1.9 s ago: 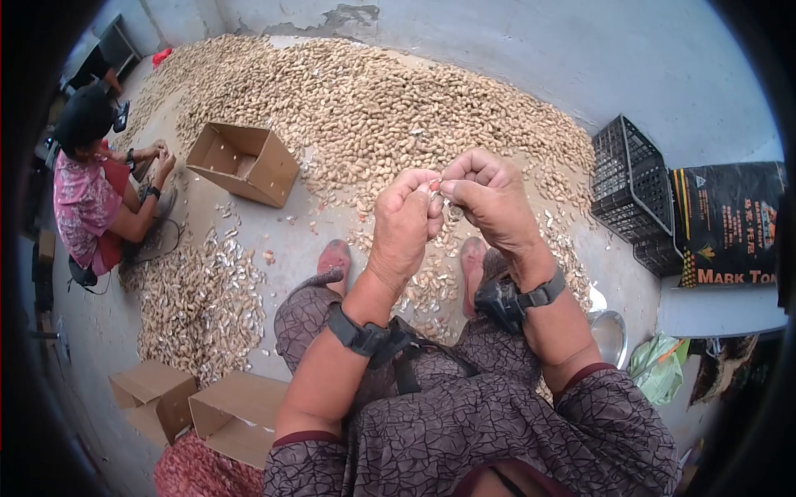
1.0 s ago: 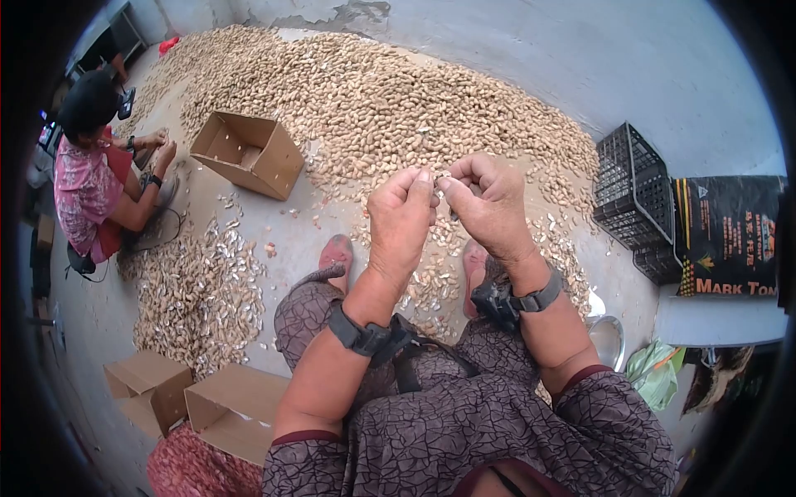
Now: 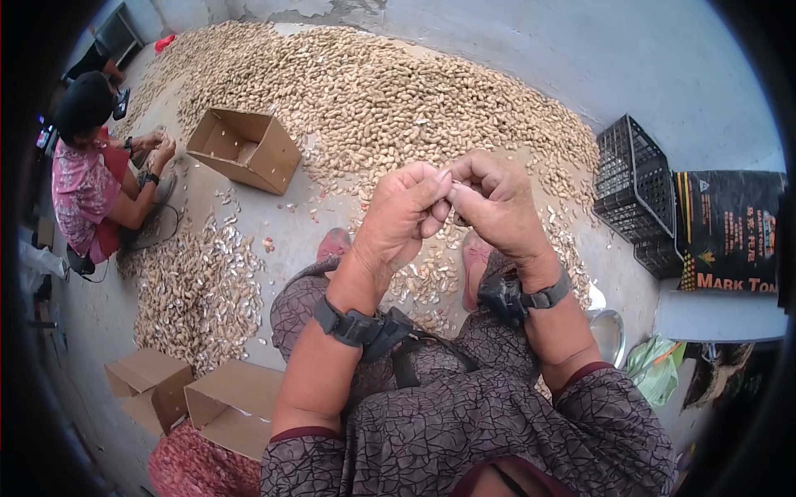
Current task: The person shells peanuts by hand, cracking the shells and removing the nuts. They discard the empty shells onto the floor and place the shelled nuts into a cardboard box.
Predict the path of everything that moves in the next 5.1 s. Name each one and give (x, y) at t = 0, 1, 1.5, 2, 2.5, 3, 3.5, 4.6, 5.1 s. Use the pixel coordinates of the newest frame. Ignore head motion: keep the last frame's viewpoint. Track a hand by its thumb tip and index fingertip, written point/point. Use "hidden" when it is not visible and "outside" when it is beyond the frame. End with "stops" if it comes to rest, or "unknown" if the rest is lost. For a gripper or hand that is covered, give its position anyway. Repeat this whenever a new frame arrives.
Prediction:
peanut in shell: (448, 184) (448, 179) (442, 195) (440, 205) (443, 215) hidden hidden (445, 186) (447, 191)
left hand: (446, 169)/(447, 185) (441, 174)/(454, 181) (435, 189)/(455, 180) (434, 200)/(452, 189) (437, 216)/(457, 212) (457, 200)/(468, 202) (458, 222)/(457, 225) (440, 182)/(456, 177) (441, 172)/(475, 189)
right hand: (455, 188)/(452, 188) (465, 178)/(453, 170) (450, 197)/(430, 181) (456, 208)/(443, 195) (453, 214)/(455, 215) (468, 153)/(444, 196) (465, 156)/(436, 201) (448, 188)/(440, 170) (454, 192)/(436, 190)

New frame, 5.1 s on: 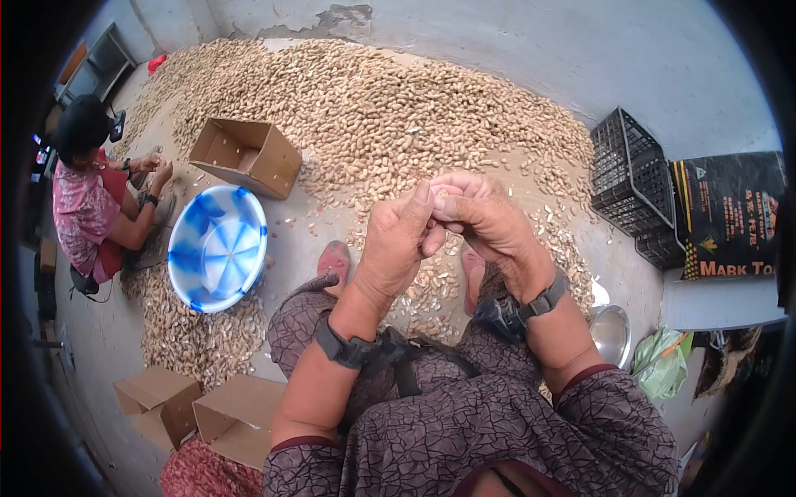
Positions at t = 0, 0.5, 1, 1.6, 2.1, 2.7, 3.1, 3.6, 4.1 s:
peanut in shell: (432, 199) (432, 195) (432, 191) (449, 129) hidden hidden hidden hidden hidden
left hand: (423, 180)/(460, 195) (409, 179)/(450, 195) (431, 190)/(452, 182) (456, 134)/(465, 117) (390, 143)/(395, 146) (403, 204)/(409, 208) (412, 214)/(418, 217) (408, 214)/(414, 216) (401, 210)/(407, 213)
right hand: (438, 200)/(421, 198) (427, 198)/(415, 197) (431, 197)/(411, 191) (466, 126)/(452, 132) (481, 206)/(478, 205) (483, 240)/(482, 241) (483, 247)/(482, 246) (477, 250)/(476, 248) (475, 250)/(475, 247)

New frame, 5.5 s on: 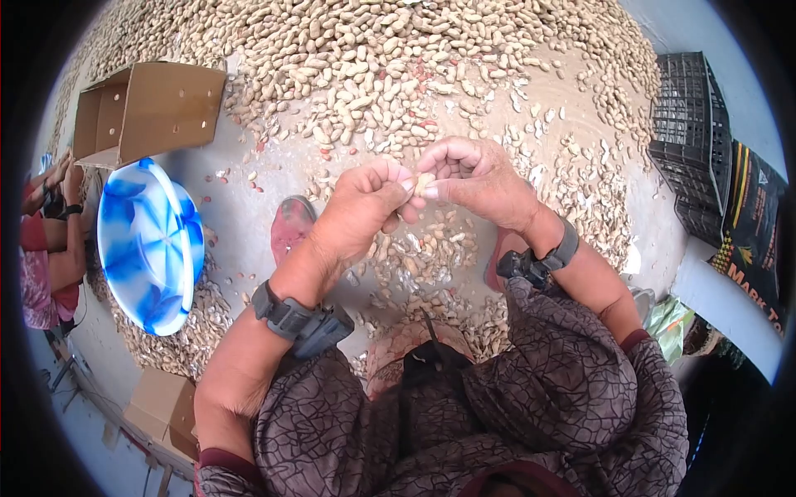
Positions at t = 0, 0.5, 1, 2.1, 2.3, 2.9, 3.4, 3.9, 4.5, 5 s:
peanut in shell: (423, 184) (427, 177) (435, 177) (419, 181) (408, 179) (425, 174) (426, 172) (429, 174) (438, 177) (440, 181)
handful of red peanut kernels: hidden hidden hidden (398, 201) hidden hidden hidden (391, 176) (404, 184) hidden
left hand: (412, 180)/(420, 186) (416, 172)/(423, 174) (429, 169)/(434, 187) (408, 152)/(424, 169) (403, 150)/(421, 175) (410, 167)/(427, 167) (409, 161)/(420, 178) (418, 178)/(427, 172) (433, 185)/(435, 186) (431, 179)/(419, 191)
right hand: (428, 193)/(421, 175) (437, 177)/(428, 166) (436, 185)/(436, 176) (431, 202)/(435, 182) (423, 201)/(425, 183) (445, 171)/(436, 170) (426, 187)/(430, 178) (439, 180)/(433, 168) (449, 177)/(437, 172) (438, 184)/(433, 183)

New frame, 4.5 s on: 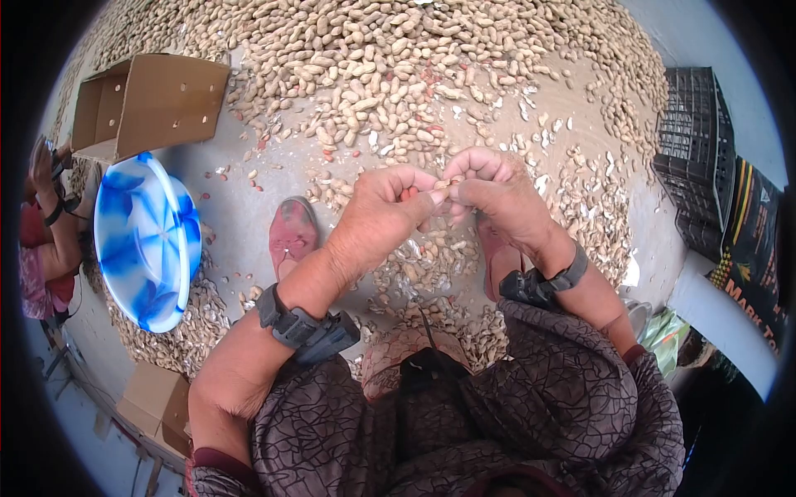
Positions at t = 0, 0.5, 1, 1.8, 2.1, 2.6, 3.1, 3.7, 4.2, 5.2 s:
peanut in shell: (445, 188) (447, 192) (438, 192) (423, 193) (433, 191) (427, 188) (421, 185) (432, 187) (428, 187) (429, 194)
left hand: (440, 196)/(442, 197) (438, 189)/(425, 201) (434, 191)/(422, 202) (413, 169)/(421, 196) (424, 177)/(428, 201) (433, 181)/(422, 197) (414, 169)/(421, 188) (426, 177)/(429, 186) (416, 173)/(424, 181) (418, 191)/(430, 188)
right hand: (457, 188)/(445, 183) (445, 195)/(440, 194) (442, 195)/(434, 196) (439, 191)/(429, 187) (434, 192)/(429, 187) (436, 197)/(433, 197) (434, 185)/(432, 185) (441, 186)/(439, 192) (445, 189)/(439, 196) (433, 197)/(438, 191)

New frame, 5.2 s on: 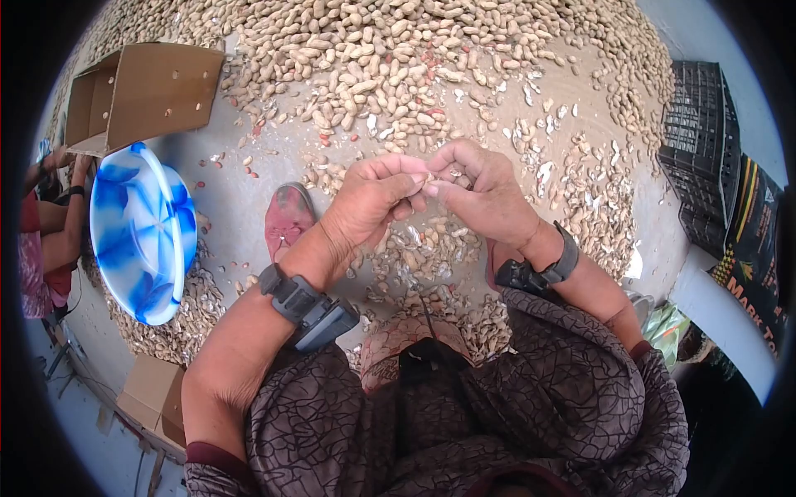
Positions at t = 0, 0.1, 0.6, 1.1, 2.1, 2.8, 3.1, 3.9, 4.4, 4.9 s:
peanut in shell: (429, 179) (429, 181) (436, 184) (442, 187) (437, 191) (441, 196) (443, 198) (430, 183) (440, 182) hidden
left hand: (418, 176)/(431, 172) (419, 177)/(434, 172) (395, 149)/(412, 164) (432, 193)/(440, 184) (434, 200)/(436, 183) (439, 202)/(437, 199) (432, 184)/(436, 188) (424, 167)/(429, 178) (437, 178)/(442, 183) (407, 176)/(415, 190)
right hand: (433, 182)/(440, 176) (435, 184)/(442, 175) (443, 169)/(447, 170) (453, 151)/(424, 173) (451, 183)/(434, 172) (448, 201)/(430, 192) (445, 203)/(426, 192) (437, 184)/(433, 177) (452, 189)/(437, 183) (443, 222)/(443, 220)

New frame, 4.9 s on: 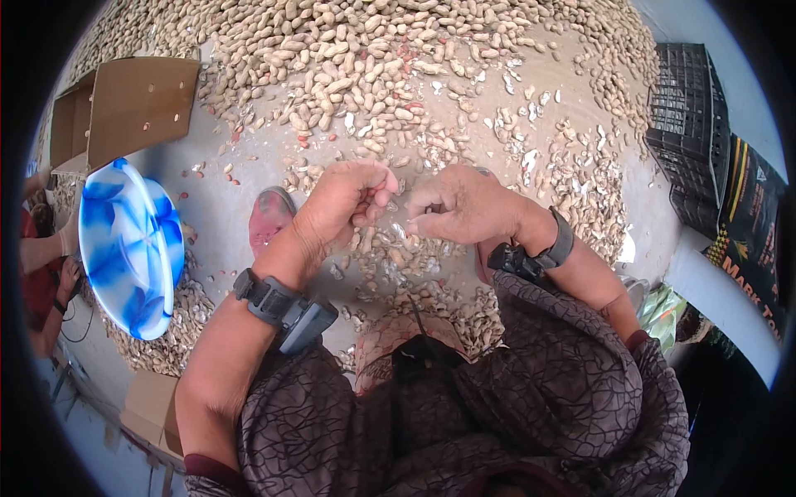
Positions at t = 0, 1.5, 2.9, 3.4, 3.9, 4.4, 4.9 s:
peanut in shell: hidden (443, 172) (431, 176) (421, 176) (419, 184) (409, 188) (417, 199)
handful of red peanut kernels: (366, 203) hidden hidden (392, 183) (391, 185) (391, 188) (400, 192)
left hand: (384, 173)/(394, 187) (419, 171)/(429, 191) (419, 178)/(430, 176) (414, 183)/(412, 188) (423, 189)/(414, 199) (415, 192)/(422, 192) (417, 200)/(425, 206)
right hand: (423, 219)/(424, 216) (451, 179)/(446, 168) (444, 177)/(429, 166) (434, 176)/(427, 172) (427, 181)/(417, 184) (425, 183)/(416, 183) (431, 192)/(420, 188)

